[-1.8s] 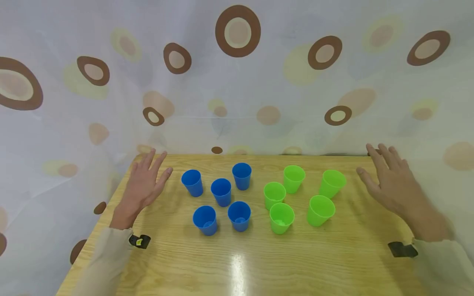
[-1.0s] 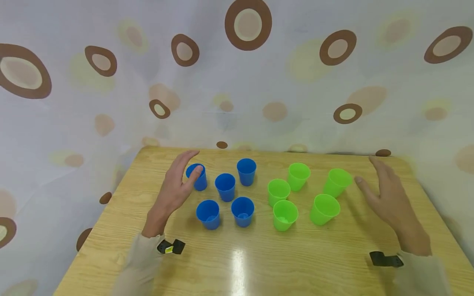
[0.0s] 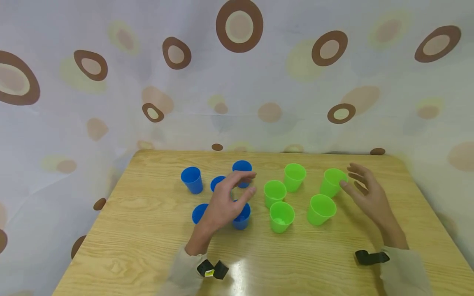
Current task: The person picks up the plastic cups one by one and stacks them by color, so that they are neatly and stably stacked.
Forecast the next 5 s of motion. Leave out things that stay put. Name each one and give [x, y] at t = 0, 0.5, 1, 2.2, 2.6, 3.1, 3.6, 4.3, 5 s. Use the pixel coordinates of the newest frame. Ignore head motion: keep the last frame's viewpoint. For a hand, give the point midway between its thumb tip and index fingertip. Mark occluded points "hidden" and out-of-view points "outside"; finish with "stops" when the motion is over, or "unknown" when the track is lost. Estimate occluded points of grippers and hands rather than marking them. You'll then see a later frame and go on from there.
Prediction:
green plastic cup: [281, 216] [281, 216] [281, 216] [283, 217] [283, 218] [287, 221] [290, 218] [299, 209] [313, 186]
left hand: [260, 180] [278, 198] [283, 207] [286, 212] [287, 214] [292, 214] [295, 211] [304, 200] [315, 180]
right hand: [347, 172] [341, 174] [339, 177] [339, 177] [340, 177] [344, 178] stops

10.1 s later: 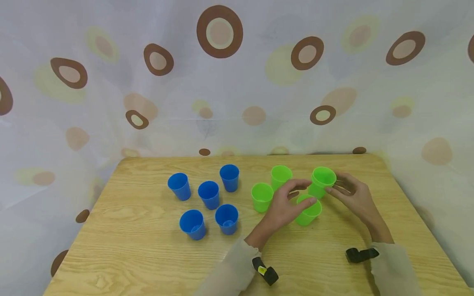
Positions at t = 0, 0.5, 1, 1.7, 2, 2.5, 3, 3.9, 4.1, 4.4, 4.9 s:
green plastic cup: [309, 211] [309, 211] [308, 209] [308, 209] [308, 209] [309, 208] [311, 206] [311, 186] [311, 182] [310, 176] [312, 168]
left hand: [315, 188] [312, 198] [309, 202] [309, 204] [309, 203] [309, 202] [312, 200] [310, 180] [310, 176] [310, 170] [312, 162]

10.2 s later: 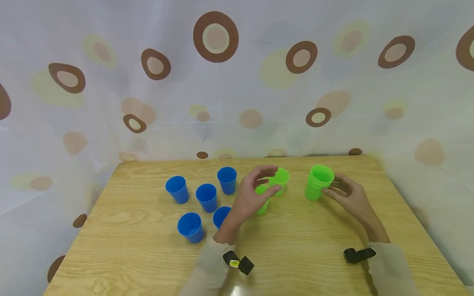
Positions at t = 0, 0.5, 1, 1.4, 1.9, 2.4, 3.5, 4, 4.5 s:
green plastic cup: [262, 201] [262, 201] [262, 201] [262, 201] [260, 199] [261, 199] [270, 192] [272, 186] [279, 180]
left hand: [281, 176] [273, 178] [265, 183] [265, 188] [265, 193] [266, 191] [274, 185] [276, 180] [283, 174]

